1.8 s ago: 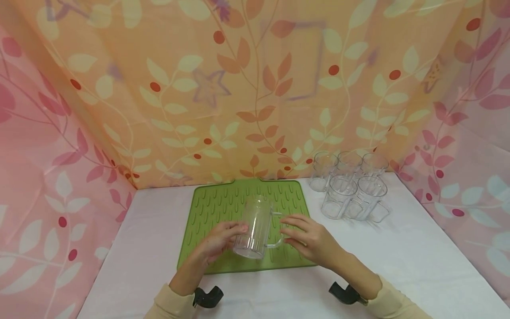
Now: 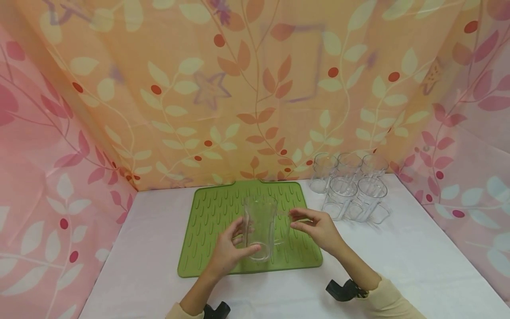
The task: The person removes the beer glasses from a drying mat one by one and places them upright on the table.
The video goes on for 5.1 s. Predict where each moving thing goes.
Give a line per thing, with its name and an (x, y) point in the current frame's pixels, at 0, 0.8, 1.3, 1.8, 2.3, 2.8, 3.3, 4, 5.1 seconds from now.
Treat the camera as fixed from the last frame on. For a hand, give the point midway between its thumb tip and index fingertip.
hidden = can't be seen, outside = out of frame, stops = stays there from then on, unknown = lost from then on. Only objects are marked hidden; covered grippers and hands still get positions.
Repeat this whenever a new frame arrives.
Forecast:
clear glass beer mug: (260, 229) (264, 231) (265, 230) (266, 230) (274, 223) (294, 205) (317, 185) (350, 171) (393, 161)
left hand: (254, 232) (255, 235) (256, 235) (257, 235) (252, 234) (233, 237) (208, 239) (187, 252) (187, 263)
right hand: (290, 220) (289, 225) (289, 225) (290, 224) (299, 218) (322, 201) (347, 188) (381, 175) (429, 168)

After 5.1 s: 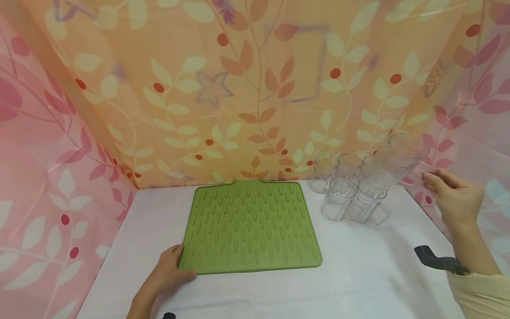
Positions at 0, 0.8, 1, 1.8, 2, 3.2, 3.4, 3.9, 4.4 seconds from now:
clear glass beer mug: (394, 162) (420, 174) (420, 180) (405, 196) (399, 199) (391, 202) stops
right hand: (429, 169) (455, 182) (455, 189) (431, 207) (426, 211) (413, 215) (416, 215) (424, 213) (421, 204)

